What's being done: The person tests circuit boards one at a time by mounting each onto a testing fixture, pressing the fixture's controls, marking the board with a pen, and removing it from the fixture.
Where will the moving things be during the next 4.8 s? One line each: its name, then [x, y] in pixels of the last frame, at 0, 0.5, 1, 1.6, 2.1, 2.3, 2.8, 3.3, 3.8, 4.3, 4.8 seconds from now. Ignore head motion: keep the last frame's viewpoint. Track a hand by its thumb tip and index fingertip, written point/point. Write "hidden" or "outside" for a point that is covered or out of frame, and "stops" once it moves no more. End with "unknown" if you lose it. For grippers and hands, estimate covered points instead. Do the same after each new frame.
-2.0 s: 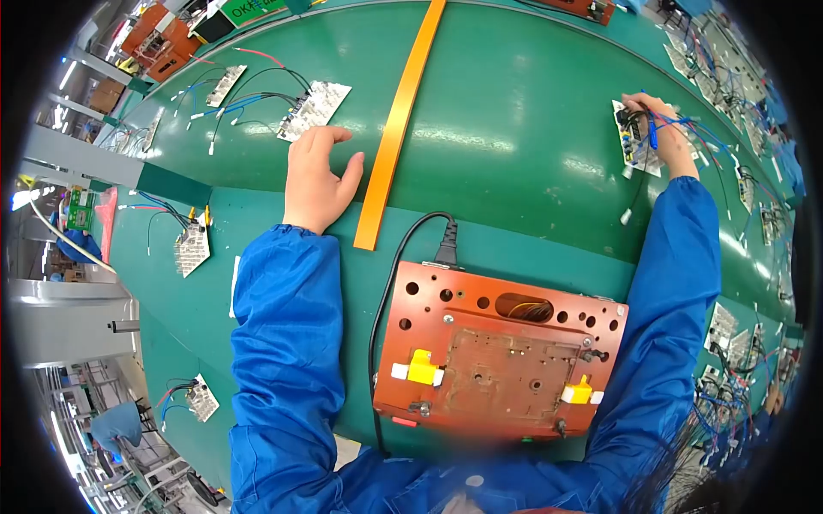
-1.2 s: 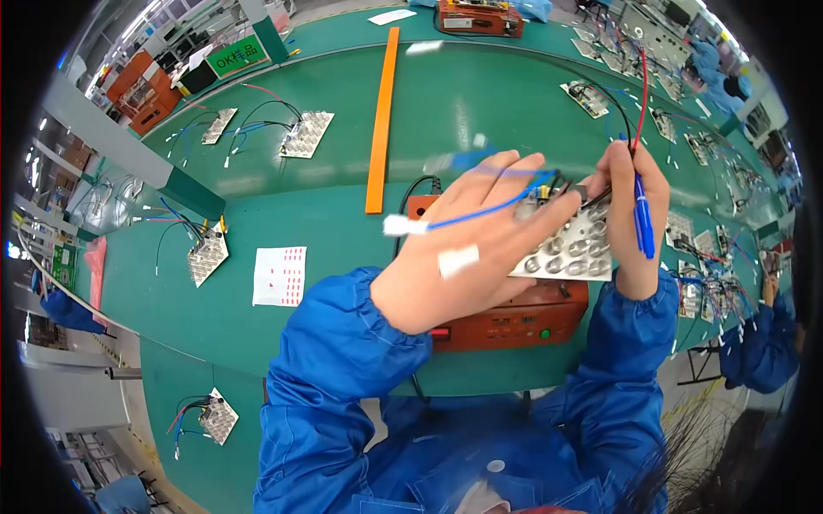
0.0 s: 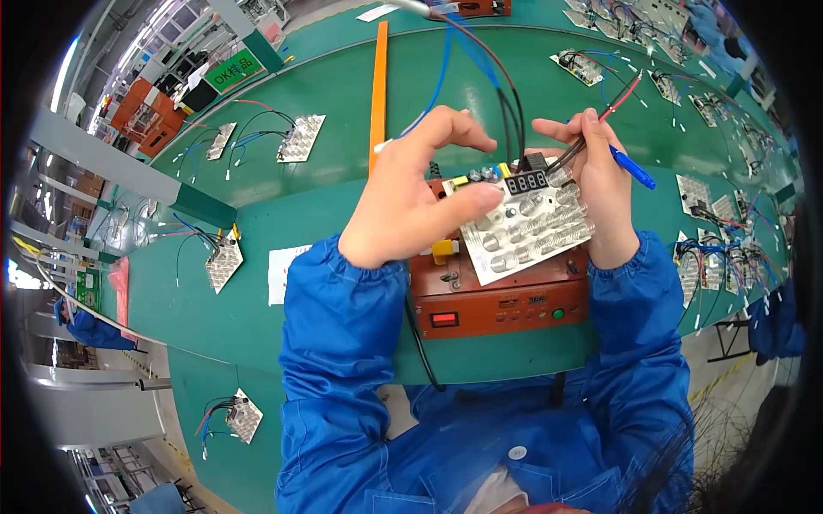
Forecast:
white circuit board with display and wires: [519, 221] [512, 230] [510, 227] [512, 234] [510, 237] stops
blue pen: [622, 161] [618, 191] [610, 179] [606, 217] [589, 254] [586, 253] [590, 263] [596, 265] [591, 260] [612, 246] [628, 224]
left hand: [489, 178]/[487, 142] [483, 171]/[515, 146] [488, 267]/[499, 168] [474, 266]/[488, 196] [473, 270]/[485, 199] [471, 273]/[483, 203] [461, 286]/[459, 253] [458, 303]/[456, 263] [462, 302]/[461, 265] [461, 312]/[438, 253] [436, 293]/[398, 240]
right hand: [591, 110]/[568, 125] [598, 120]/[567, 132] [582, 122]/[555, 134] [577, 173]/[557, 150] [554, 269]/[564, 179] [558, 267]/[558, 192] [562, 273]/[564, 248] [581, 289]/[565, 259] [577, 283]/[569, 259] [577, 237]/[579, 225] [612, 192]/[606, 201]

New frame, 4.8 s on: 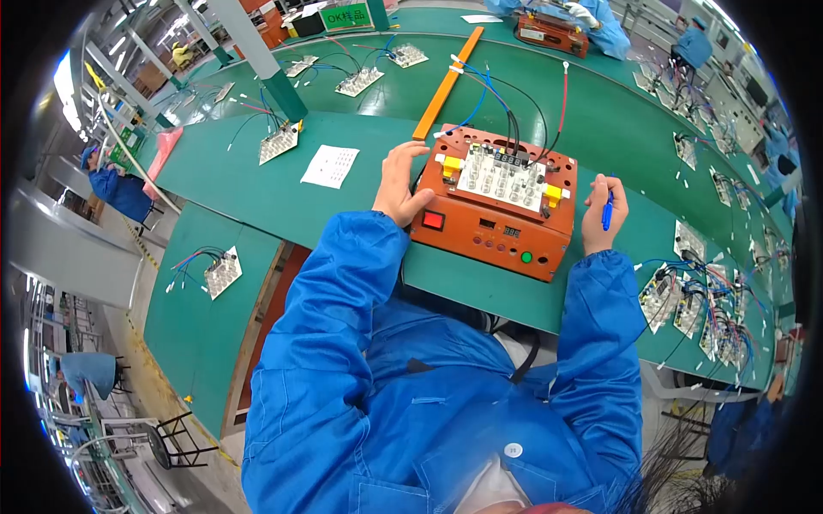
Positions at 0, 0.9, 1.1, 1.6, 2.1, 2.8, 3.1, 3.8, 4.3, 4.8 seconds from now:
blue pen: [607, 209] [607, 209] [607, 211] [600, 209] [583, 196] [574, 199] [577, 200] [598, 197] stops
left hand: [436, 192]/[425, 148] [430, 184]/[421, 152] [431, 187]/[422, 156] [430, 186]/[420, 155] [441, 164]/[456, 138] [452, 178]/[469, 138] [450, 171]/[467, 129] [440, 144]/[443, 113] [447, 144]/[450, 125] [447, 139]/[445, 133]
right hand: [597, 177]/[592, 186] [596, 178]/[591, 201] [596, 182]/[594, 207] [586, 183]/[587, 203] [556, 186]/[572, 166] [544, 206]/[556, 174] [546, 204]/[557, 174] [577, 183]/[585, 165] stops

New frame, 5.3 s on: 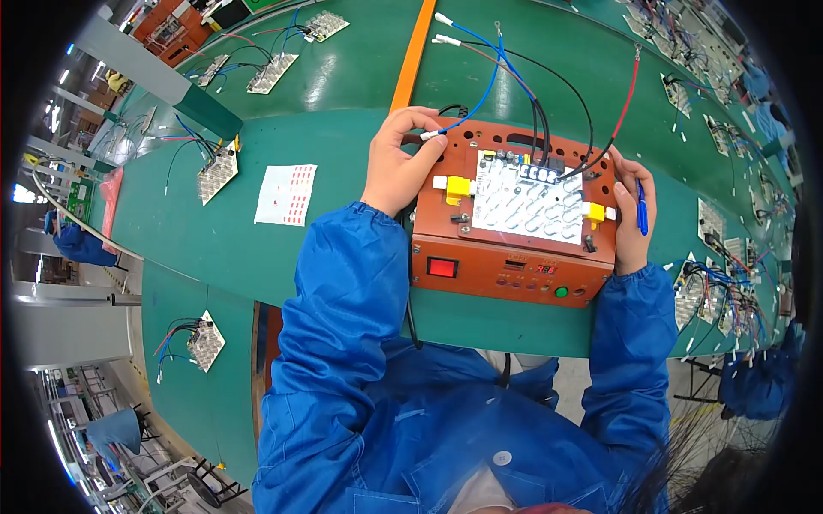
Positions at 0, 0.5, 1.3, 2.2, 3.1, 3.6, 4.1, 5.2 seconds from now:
left hand: [441, 139]/[437, 132] [435, 134]/[432, 128] [420, 129]/[423, 121] [421, 131]/[419, 119] [420, 133]/[422, 128] stops

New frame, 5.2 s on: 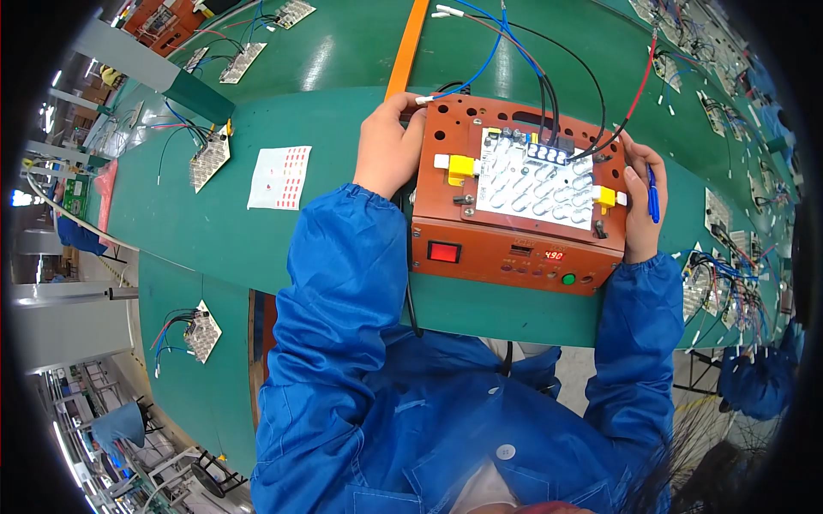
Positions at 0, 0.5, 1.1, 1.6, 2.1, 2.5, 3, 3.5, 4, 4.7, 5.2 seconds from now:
blue pen: hidden [652, 195] [651, 194] [650, 194] [696, 270] [559, 298] [598, 296] [643, 289] [644, 239] [613, 246] [608, 241]
left hand: [418, 110]/[421, 104] [421, 111]/[428, 107] [422, 120]/[427, 124] [418, 121]/[401, 148] [437, 155]/[425, 168] [451, 171]/[431, 175] [457, 177]/[437, 181] [496, 215]/[481, 185] [500, 231]/[511, 178] [494, 243]/[532, 166] [496, 221]/[509, 134]

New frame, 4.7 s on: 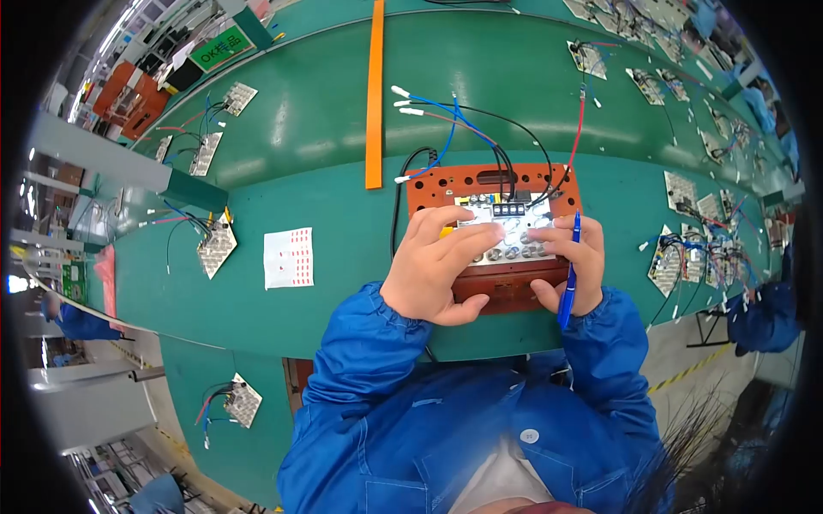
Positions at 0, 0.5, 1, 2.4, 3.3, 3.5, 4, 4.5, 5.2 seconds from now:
blue pen: [571, 272] [565, 272] [583, 270] [577, 300] [580, 305] stops
left hand: [479, 293]/[496, 234] [477, 278]/[474, 218] [478, 271]/[472, 207] [493, 293]/[494, 240] [316, 481]/[342, 438] [303, 486]/[327, 445] [284, 491]/[306, 447] [273, 486]/[299, 434] [264, 485]/[285, 420]
right hand: [530, 279]/[548, 247] [524, 271]/[540, 237] [546, 265]/[565, 233] [547, 296]/[589, 252] stops

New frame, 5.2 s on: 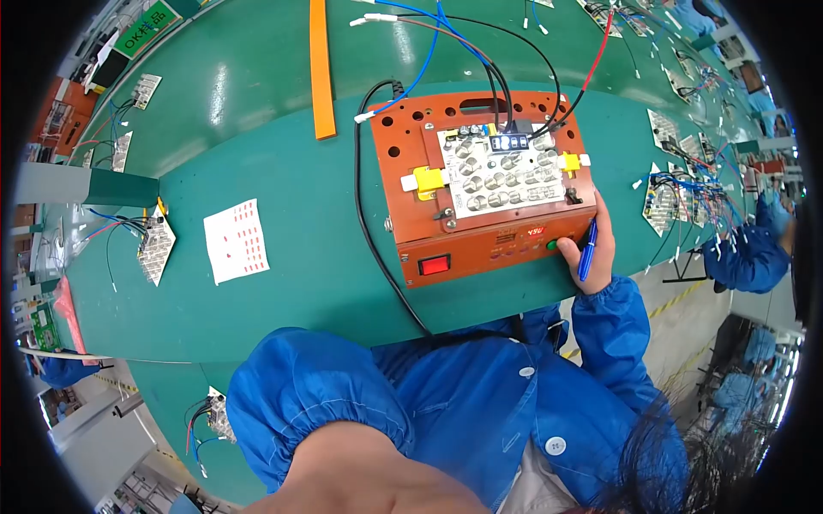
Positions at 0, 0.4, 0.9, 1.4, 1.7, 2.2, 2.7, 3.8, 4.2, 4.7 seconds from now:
white circuit board with display and wires: [502, 168] [502, 168] [502, 168] [502, 168] [502, 168] [502, 168] [496, 169] [204, 104] stops
blue pen: [588, 251] [588, 251] [609, 262] [556, 170] [515, 161] [521, 161] [639, 145] [563, 26] [580, 1] outside
left hand: outside outside [454, 281]/[423, 217] [436, 268]/[430, 200] [428, 267]/[415, 201] [427, 265]/[414, 200] [461, 229]/[434, 136] [294, 108]/[266, 91] [295, 109]/[261, 95] [330, 120]/[306, 89]
right hand: [554, 239]/[591, 187] [558, 240]/[592, 188] [587, 241]/[602, 191] [509, 142]/[519, 173] [459, 147]/[493, 165] [473, 150]/[503, 166] [644, 113]/[633, 137] [554, 19]/[575, 21] outside/[591, 12] outside

